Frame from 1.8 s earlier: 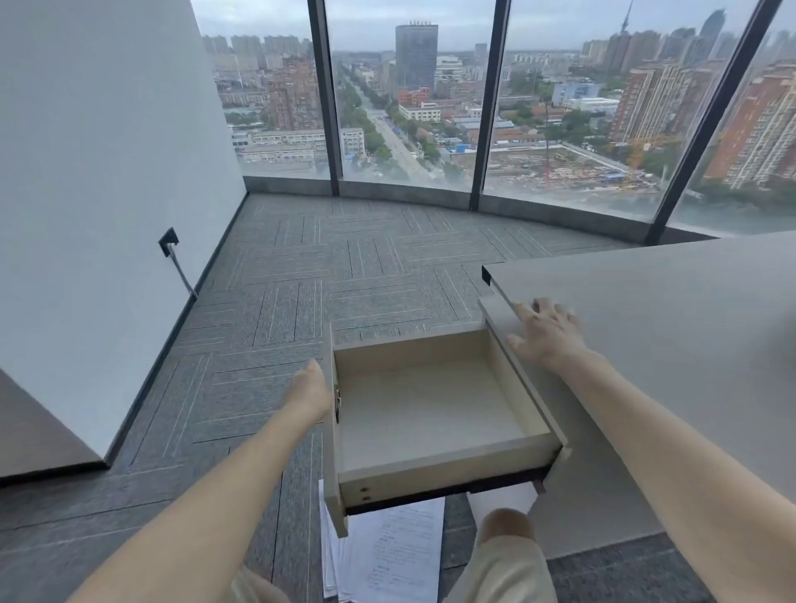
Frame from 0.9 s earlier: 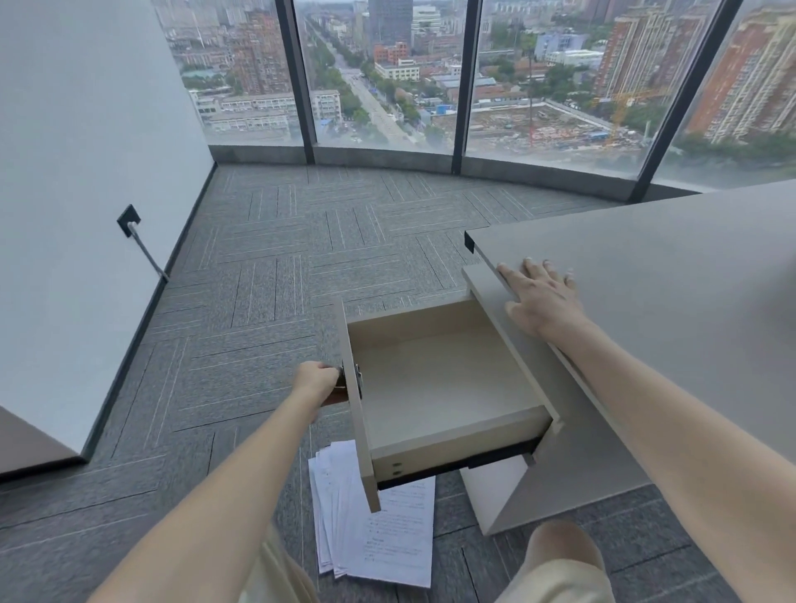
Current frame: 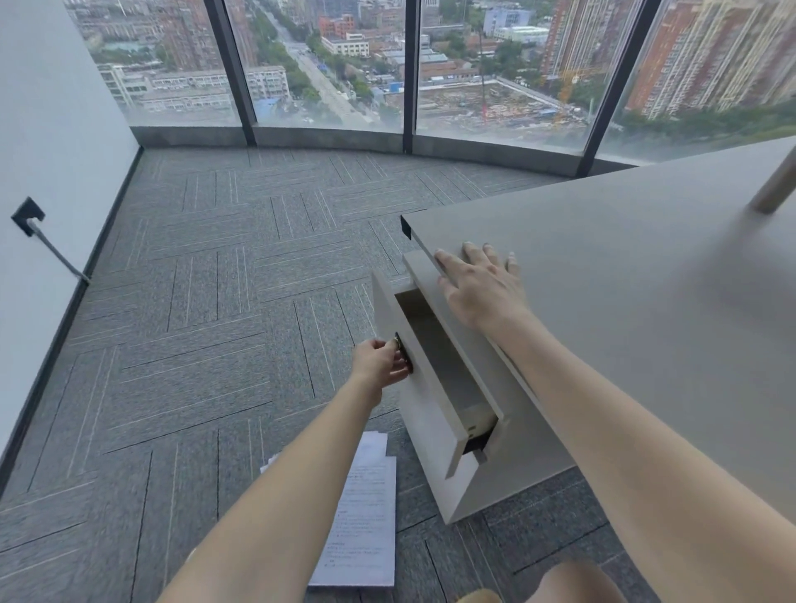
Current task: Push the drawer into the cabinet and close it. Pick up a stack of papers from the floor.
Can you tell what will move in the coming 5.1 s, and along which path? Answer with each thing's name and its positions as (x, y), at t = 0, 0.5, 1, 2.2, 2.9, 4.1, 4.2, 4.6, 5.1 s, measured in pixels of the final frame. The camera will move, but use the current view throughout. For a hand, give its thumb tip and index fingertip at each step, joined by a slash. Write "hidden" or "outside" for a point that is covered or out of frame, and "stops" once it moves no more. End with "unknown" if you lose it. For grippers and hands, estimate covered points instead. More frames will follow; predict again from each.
beige drawer with black lock: (429, 370) (447, 362) (452, 359) (444, 358) stops
stack of printed white papers: (357, 516) (357, 516) (357, 516) (357, 516) (357, 516) (335, 497) stops
left hand: (396, 342)/(395, 348) (427, 333)/(426, 339) (437, 333)/(434, 337) (361, 332)/(366, 345) (265, 458)/(266, 462) (288, 503)/(284, 508) (290, 501)/(286, 506) (301, 500)/(282, 504) (310, 500)/(307, 495)
right hand: (442, 274)/(439, 249) (442, 274)/(438, 249) (443, 274)/(438, 248) (446, 287)/(440, 256) (326, 458)/(339, 436) (349, 488)/(370, 467) (347, 491)/(366, 464) (337, 491)/(359, 461) (338, 494)/(361, 466)

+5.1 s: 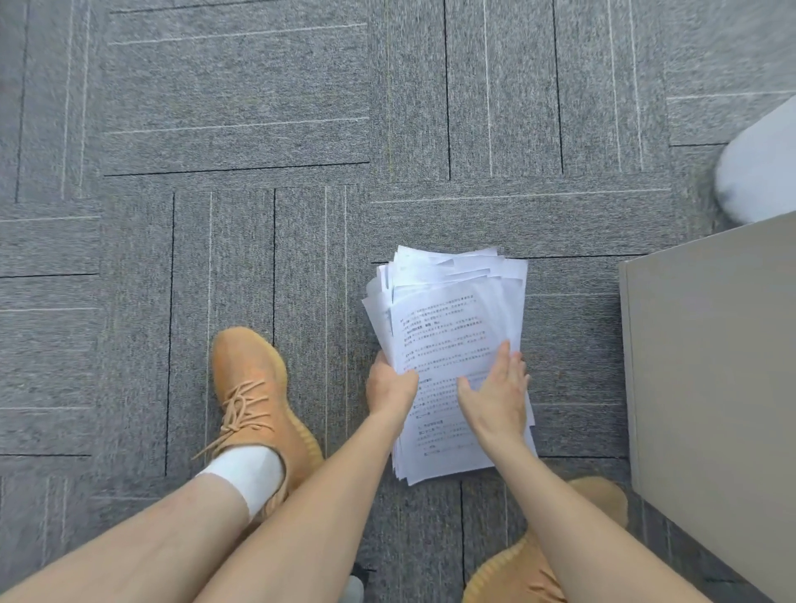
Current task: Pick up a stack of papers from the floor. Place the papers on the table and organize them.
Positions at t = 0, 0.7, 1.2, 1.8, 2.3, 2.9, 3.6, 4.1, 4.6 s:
stack of printed white papers: (450, 367) (445, 381) outside hidden hidden hidden hidden hidden hidden
left hand: (416, 374)/(410, 357) (404, 377)/(407, 362) outside unknown
right hand: (464, 378)/(512, 343) (506, 378)/(499, 369) unknown

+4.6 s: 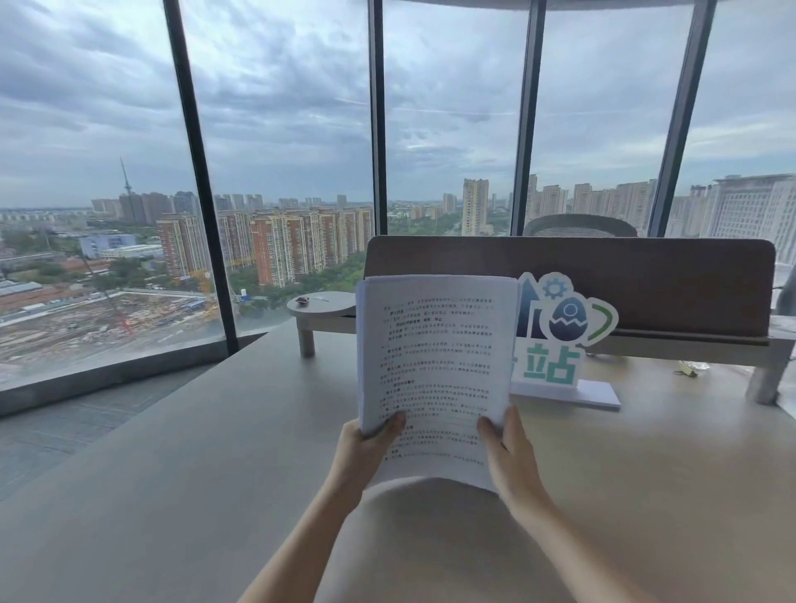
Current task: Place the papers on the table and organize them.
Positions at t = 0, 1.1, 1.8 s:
stack of printed white papers: (437, 380) (309, 426) (270, 395)
left hand: (404, 419)/(405, 420) (263, 435)/(265, 441) (214, 403)/(224, 390)
right hand: (482, 420)/(483, 417) (369, 445)/(353, 444) (306, 411)/(312, 385)

